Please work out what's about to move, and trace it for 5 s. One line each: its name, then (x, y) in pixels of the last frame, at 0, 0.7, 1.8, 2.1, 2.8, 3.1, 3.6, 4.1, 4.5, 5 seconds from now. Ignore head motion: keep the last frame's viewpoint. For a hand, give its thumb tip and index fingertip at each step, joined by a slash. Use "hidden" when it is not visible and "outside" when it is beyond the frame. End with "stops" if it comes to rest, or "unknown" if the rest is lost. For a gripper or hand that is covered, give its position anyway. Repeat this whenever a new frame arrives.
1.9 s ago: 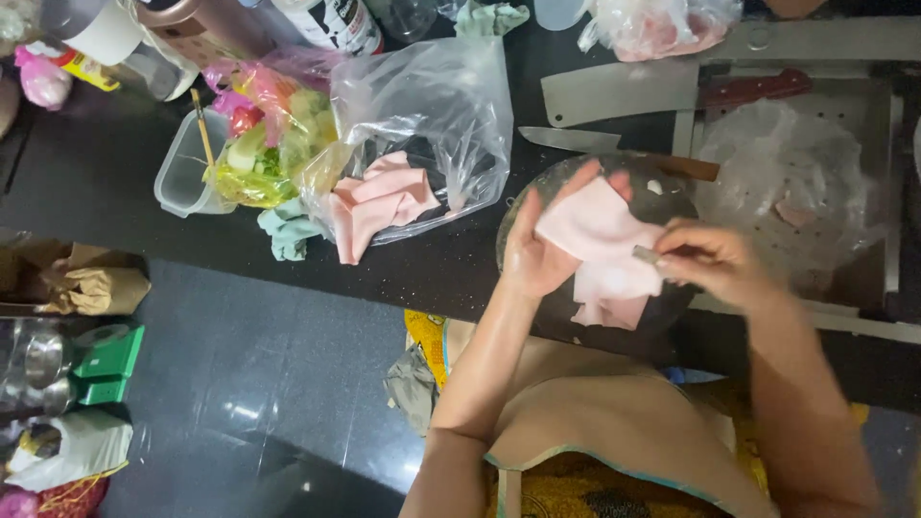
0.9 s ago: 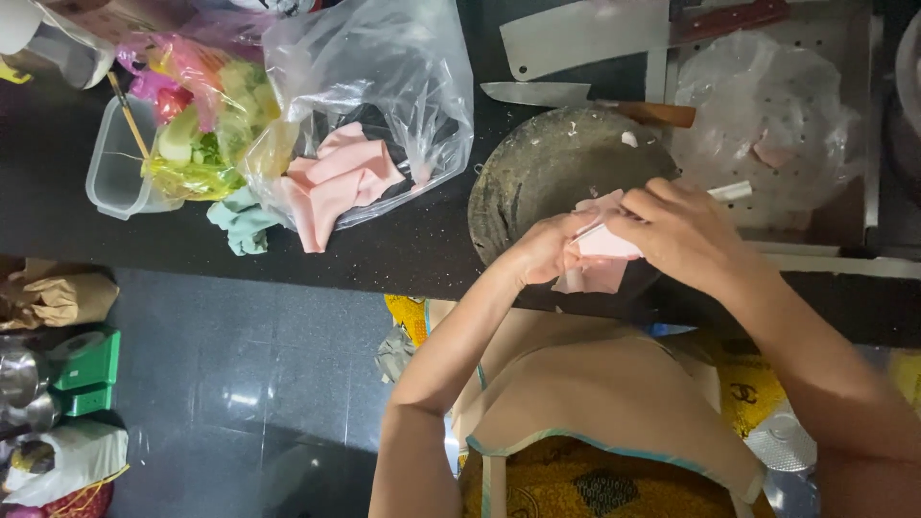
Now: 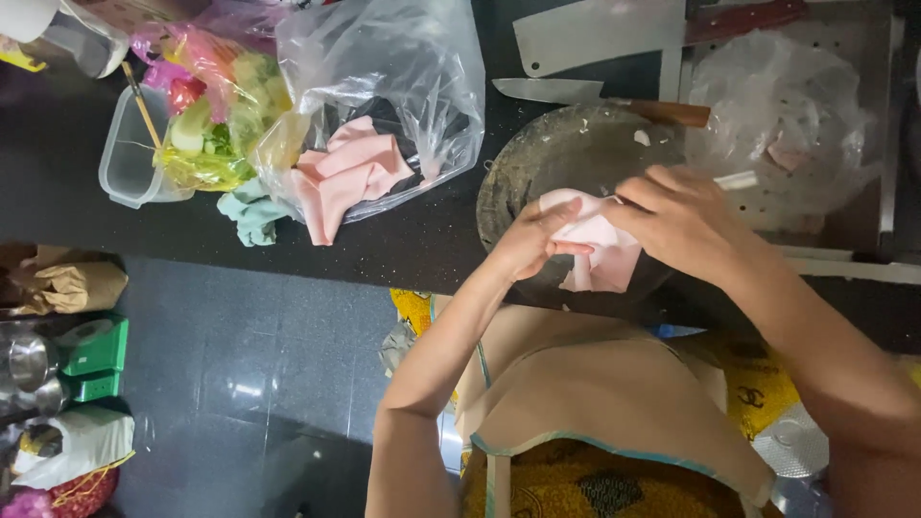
white-handled razor: (676, 193) (714, 241) (680, 224) (671, 225) (661, 237) (683, 205) (679, 210) (680, 247) (675, 251) (654, 186)
broad piece of pink pork skin: (596, 242) (615, 237) (384, 151) (373, 153) (345, 160) stops
long piece of pink pork skin: (353, 167) (353, 167) (353, 167) (350, 165) (507, 188) (512, 195) (511, 192) (546, 224) (538, 223) (539, 217)
left hand: (577, 204)/(596, 206) (591, 249)/(593, 229) (383, 137)/(387, 122) (366, 134)/(366, 126) (597, 240)/(607, 235) (592, 244)/(582, 241) (577, 231)/(609, 231) (578, 246)/(541, 203) (602, 235)/(581, 233) (576, 196)/(567, 215)
right hand: (635, 201)/(615, 206) (719, 252)/(721, 247) (685, 236)/(685, 230) (675, 238)/(671, 240) (674, 235)/(654, 228) (671, 214)/(636, 227) (656, 224)/(627, 225) (692, 251)/(680, 236) (680, 253)/(663, 233) (627, 198)/(603, 198)

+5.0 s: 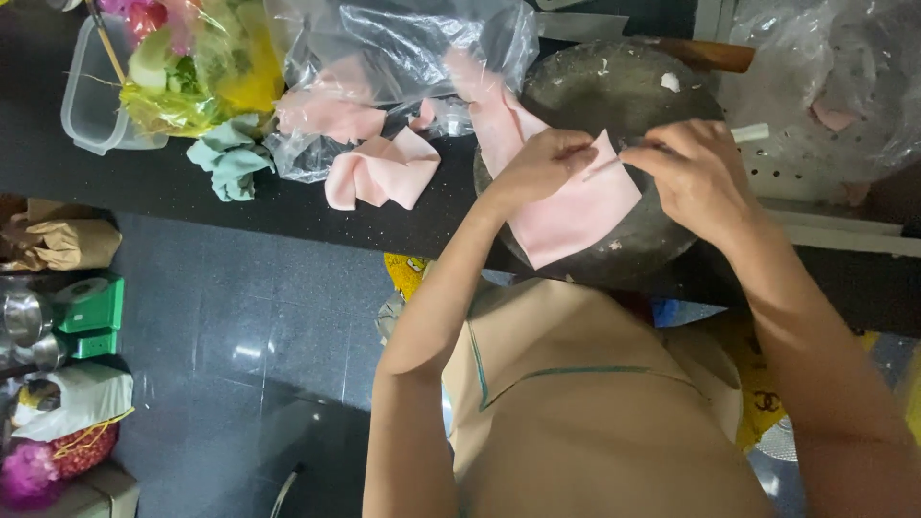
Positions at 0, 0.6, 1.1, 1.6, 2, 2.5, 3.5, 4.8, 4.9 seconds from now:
white-handled razor: (688, 140) (674, 209) (638, 266) (657, 238) (618, 204) (587, 271) (574, 164) (601, 193) (571, 178)
long piece of pink pork skin: (550, 176) (546, 174) (552, 177) (549, 177) (545, 178) (553, 172) (531, 172) (524, 152) (520, 153)
left hand: (594, 151)/(583, 172) (595, 131)/(583, 150) (594, 130)/(587, 148) (580, 152)/(575, 118) (532, 139)/(559, 138) (536, 138)/(539, 145) (489, 138)/(481, 127) (517, 137)/(516, 127) (508, 140)/(510, 132)
right hand: (654, 154)/(625, 153) (663, 202)/(641, 197) (629, 260)/(608, 250) (635, 232)/(620, 209) (610, 198)/(593, 184) (577, 259)/(531, 234) (546, 166)/(535, 169) (588, 191)/(556, 180) (555, 181)/(527, 174)

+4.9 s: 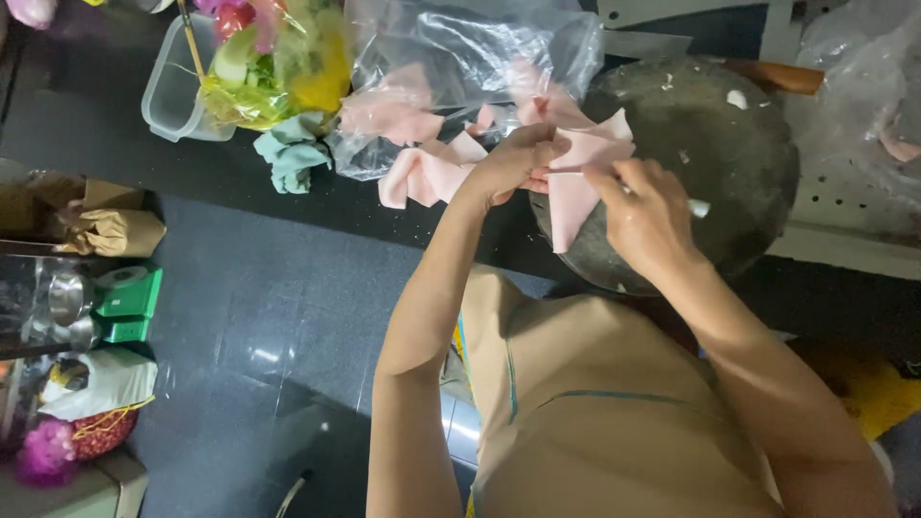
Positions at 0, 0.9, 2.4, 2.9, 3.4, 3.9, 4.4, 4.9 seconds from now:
white-handled razor: (633, 184) (669, 118) (716, 212) (716, 206) (811, 124) (834, 152) (733, 82) (699, 127)
long piece of pink pork skin: (576, 161) (575, 158) (601, 187) (596, 184) (617, 187) (614, 185) (615, 166) (601, 141)
left hand: (567, 146)/(567, 141) (578, 127)/(587, 115) (575, 154)/(572, 164) (609, 188)/(633, 199) (665, 151)/(618, 196) (634, 118)/(635, 187) (621, 28)/(660, 26) outside
right hand: (615, 186)/(588, 177) (645, 133)/(616, 137) (729, 219)/(719, 202) (736, 210)/(714, 196) (767, 130)/(704, 156) (807, 162)/(728, 174) (696, 74)/(660, 80) (661, 142)/(627, 136)

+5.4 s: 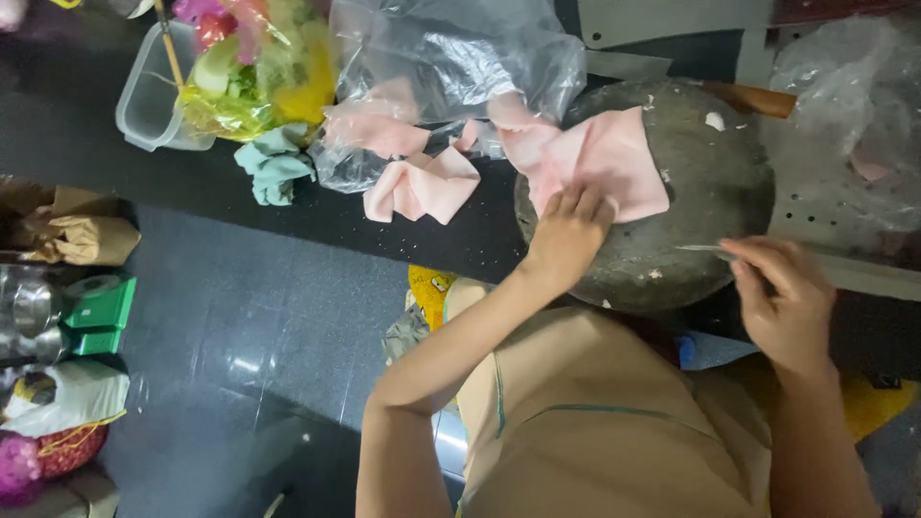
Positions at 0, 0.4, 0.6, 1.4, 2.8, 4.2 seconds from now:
white-handled razor: (724, 253) (714, 231) (710, 221) (691, 180) hidden (728, 194)
long piece of pink pork skin: (590, 161) (670, 121) (643, 118) outside hidden (645, 238)
left hand: (590, 222)/(603, 204) (654, 115)/(673, 91) (634, 88)/(651, 75) outside unknown
right hand: (741, 258)/(727, 245) (844, 282)/(846, 265) (879, 280)/(888, 265) (701, 160)/(732, 95) (528, 188)/(489, 53) (669, 281)/(665, 234)

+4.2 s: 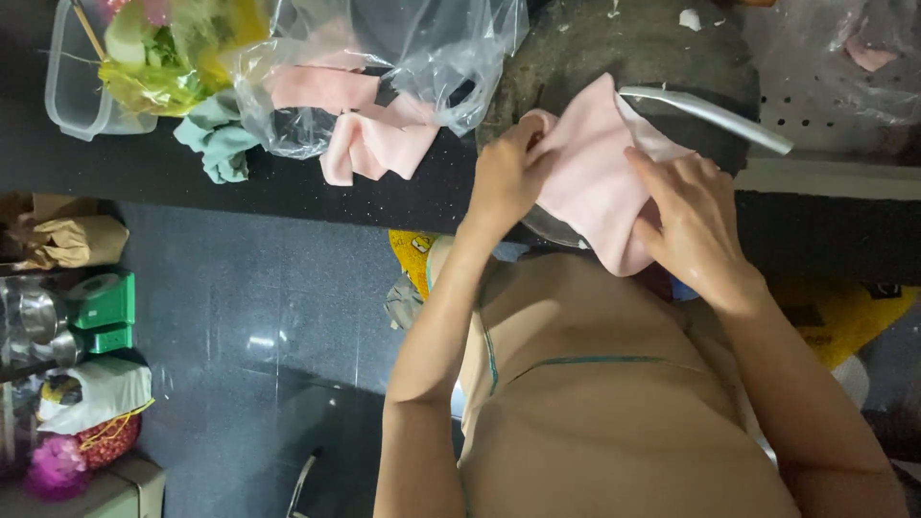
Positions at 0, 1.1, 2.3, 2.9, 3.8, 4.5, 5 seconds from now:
broad piece of pink pork skin: (322, 79) (322, 79) (322, 79) (322, 79) (332, 67) (360, 67) (363, 53)
long piece of pink pork skin: (602, 170) (584, 177) (464, 165) outside stops
folded piece of pink pork skin: (377, 141) (377, 141) (377, 141) (335, 76) (370, 37) (373, 16) (376, 34)
large clear plastic bag: (396, 58) (396, 58) (396, 58) (396, 58) outside outside (373, 11)
left hand: (568, 152)/(554, 124) (528, 129)/(538, 139) (361, 181)/(336, 147) (281, 24)/(275, 2) (360, 74)/(346, 48) (369, 87)/(365, 70) (339, 32)/(332, 13)
right hand: (641, 212)/(631, 162) (591, 202)/(611, 180) (449, 161)/(438, 136) (443, 83)/(425, 27) (412, 21)/(389, 5) (422, 20)/outside (394, 94)/outside

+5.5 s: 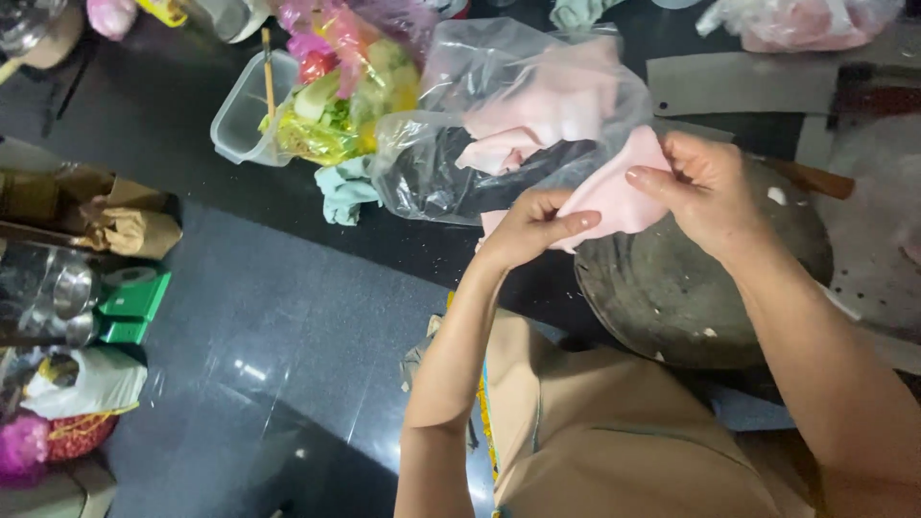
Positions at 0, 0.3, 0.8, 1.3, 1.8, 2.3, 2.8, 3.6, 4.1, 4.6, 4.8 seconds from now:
white-handled razor: (835, 301) (835, 301) (760, 259) (765, 266) (778, 251) (794, 269) (806, 262) (824, 189) (829, 184) (855, 141) (798, 232)
broad piece of pink pork skin: (619, 193) (651, 238) (673, 263) (678, 286) (688, 276) (696, 264) (684, 257) (726, 216) (711, 214) (663, 205) (647, 183)
left hand: (594, 219)/(573, 232) (618, 244)/(626, 235) (661, 230)/(676, 248) (671, 243)/(678, 270) (677, 230)/(684, 270) (678, 225)/(689, 261) (656, 223)/(662, 262) (681, 204)/(686, 183) (673, 190)/(711, 192) (621, 152)/(646, 149) (604, 150)/(633, 142)
right hand: (630, 176)/(645, 183) (693, 187)/(703, 197) (763, 273)/(774, 243) (755, 253)/(735, 254) (771, 246)/(766, 247) (771, 261)/(764, 259) (777, 249)/(773, 255) (744, 218)/(734, 201) (758, 219)/(734, 195) (743, 134)/(766, 143) (734, 220)/(750, 230)

